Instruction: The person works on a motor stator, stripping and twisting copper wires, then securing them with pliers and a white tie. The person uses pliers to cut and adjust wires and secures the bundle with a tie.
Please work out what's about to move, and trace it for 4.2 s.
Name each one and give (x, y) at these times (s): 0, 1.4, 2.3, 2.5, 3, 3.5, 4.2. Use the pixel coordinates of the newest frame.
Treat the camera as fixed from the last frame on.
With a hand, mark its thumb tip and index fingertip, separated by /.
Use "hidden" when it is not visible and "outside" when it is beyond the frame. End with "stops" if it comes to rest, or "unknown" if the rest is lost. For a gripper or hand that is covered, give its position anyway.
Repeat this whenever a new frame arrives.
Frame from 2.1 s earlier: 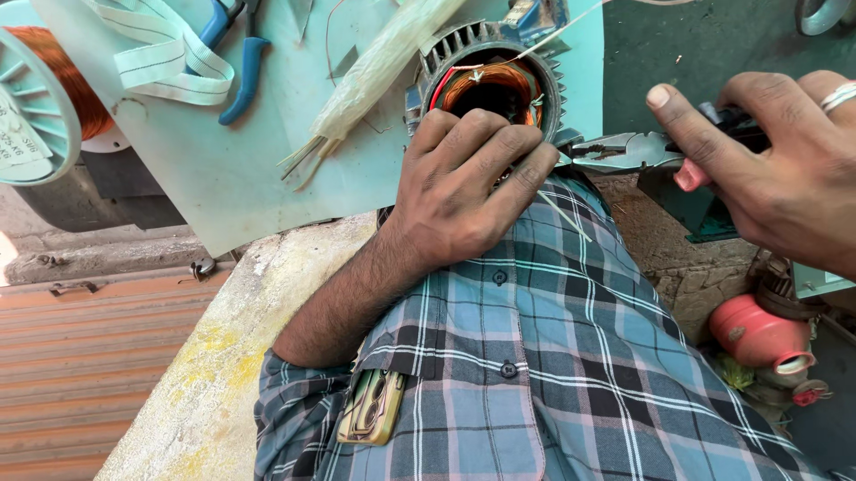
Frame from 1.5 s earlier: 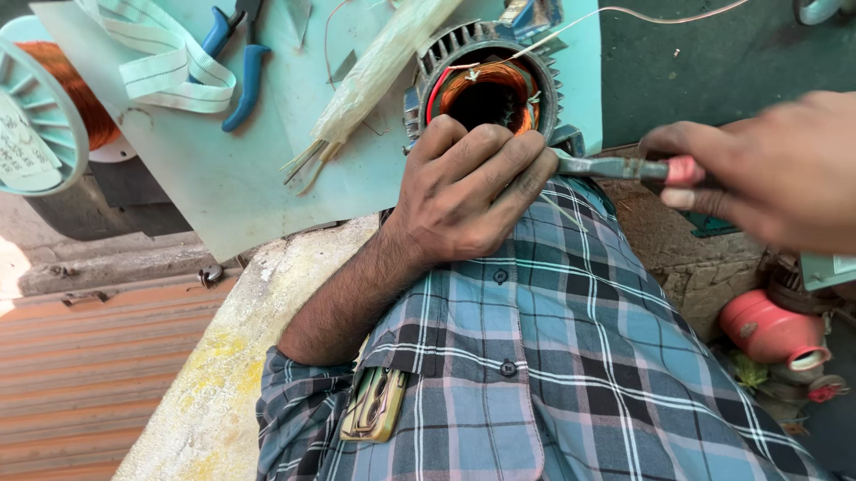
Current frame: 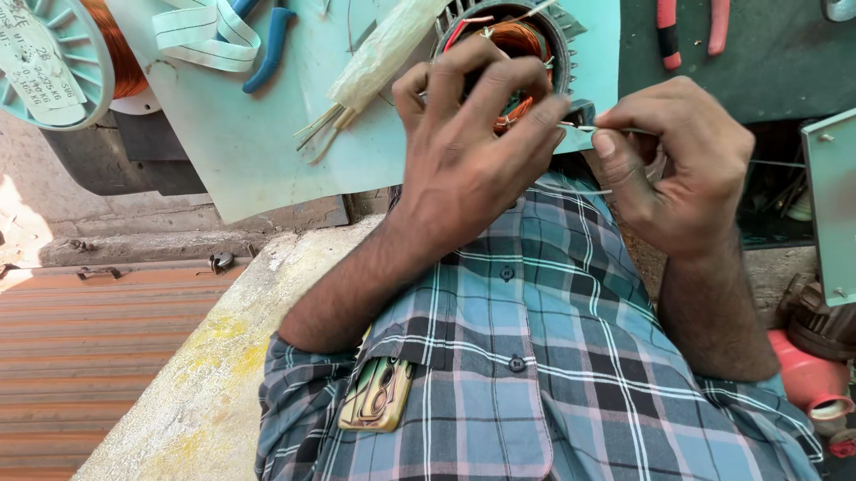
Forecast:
thin white sleeve tie: (626, 132) (585, 125) (627, 131) (589, 125) (581, 127) (584, 128) (575, 125)
left hand: (554, 129)/(566, 95) (557, 132)/(560, 112) (548, 136)/(551, 99) (546, 125)/(556, 107) (547, 131)/(551, 119) stops
right hand: (606, 126)/(620, 123) (577, 119)/(602, 116) (585, 129)/(604, 111) (586, 128)/(606, 117) (580, 136)/(606, 124) (590, 132)/(608, 117) (574, 127)/(587, 116)

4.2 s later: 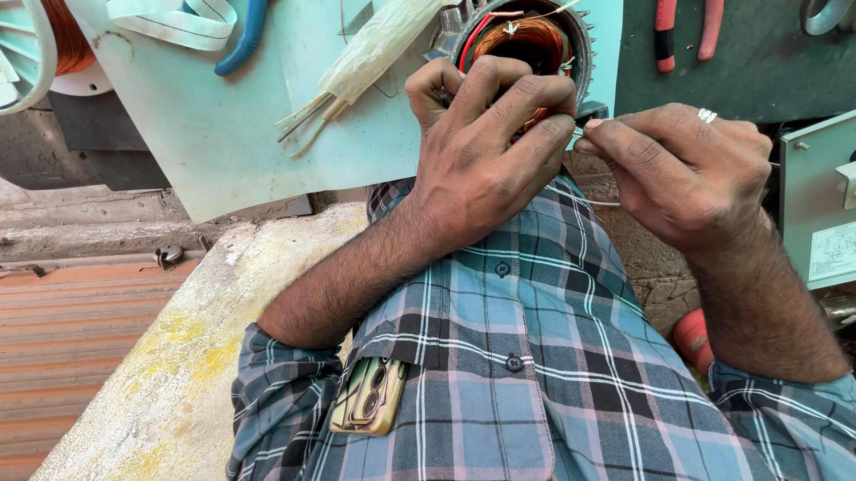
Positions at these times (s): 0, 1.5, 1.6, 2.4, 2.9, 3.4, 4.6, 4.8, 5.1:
thin white sleeve tie: (582, 132) (581, 134) (579, 133) (584, 136) (573, 139) (572, 136) (571, 148) stops
left hand: (559, 140)/(561, 127) (554, 138)/(561, 120) (555, 141)/(565, 120) (549, 147)/(569, 123) (546, 139)/(554, 125) (552, 140)/(557, 127) (542, 147)/(555, 139) stops
right hand: (580, 134)/(595, 124) (582, 137)/(594, 125) (584, 136)/(595, 123) (584, 141)/(590, 123) (578, 147)/(587, 127) (573, 139)/(581, 126) (570, 143)/(581, 135) stops

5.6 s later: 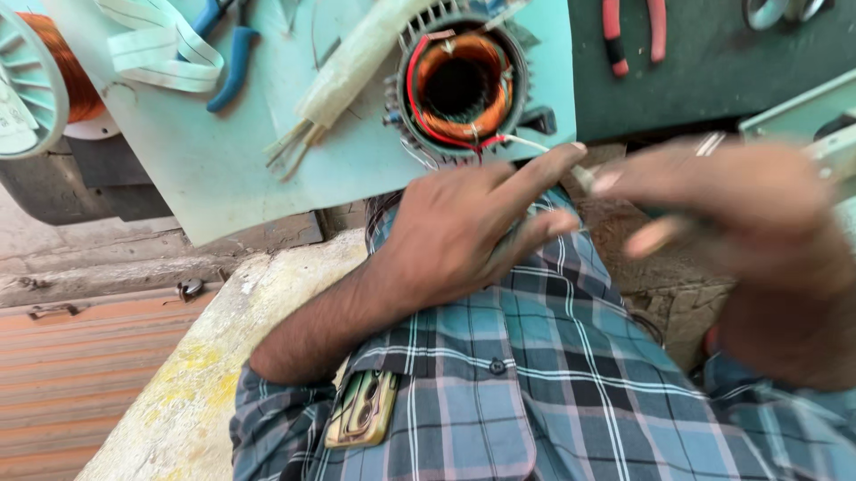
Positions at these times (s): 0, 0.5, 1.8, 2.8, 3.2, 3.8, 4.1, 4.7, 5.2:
large metal scissors: (781, 11) (781, 11) (580, 217) (563, 204) (628, 151) outside outside outside hidden
thin white sleeve tie: (568, 163) (456, 151) (451, 206) (450, 210) (454, 218) (574, 240) (633, 222) (565, 172) (586, 156)
motor stator with copper windings: (460, 84) (460, 84) (460, 84) (460, 84) (460, 84) (460, 84) (460, 84) (460, 84) (493, 85)
left hand: (557, 233)/(561, 159) (449, 161)/(453, 139) (464, 119)/(470, 116) (463, 117)/(472, 113) (426, 178)/(442, 171) (561, 241)/(560, 229) (624, 237)/(623, 215) (443, 104)/(438, 40) (494, 35)/(495, 7)
right hand: (632, 238)/(610, 182) (676, 218)/(659, 181) (609, 268)/(597, 266) (571, 257)/(587, 257) (739, 203)/(729, 191) (670, 259)/(646, 199) (646, 227)/(625, 188) (568, 181)/(556, 154) (559, 120)/(583, 116)

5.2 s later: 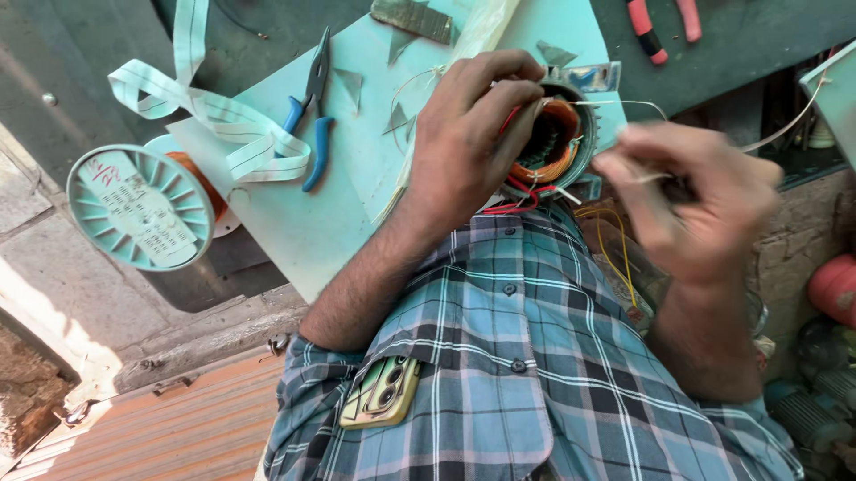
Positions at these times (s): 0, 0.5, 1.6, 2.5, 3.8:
thin white sleeve tie: (645, 179) (582, 123) (572, 121) stops
left hand: (539, 107)/(535, 90) (531, 114)/(526, 94) (536, 119)/(530, 99) (540, 123)/(537, 106) (541, 125)/(534, 107)
right hand: (611, 155)/(633, 148) (583, 122)/(587, 70) (565, 124)/(588, 118) (565, 120)/(581, 113) (558, 118)/(578, 104)

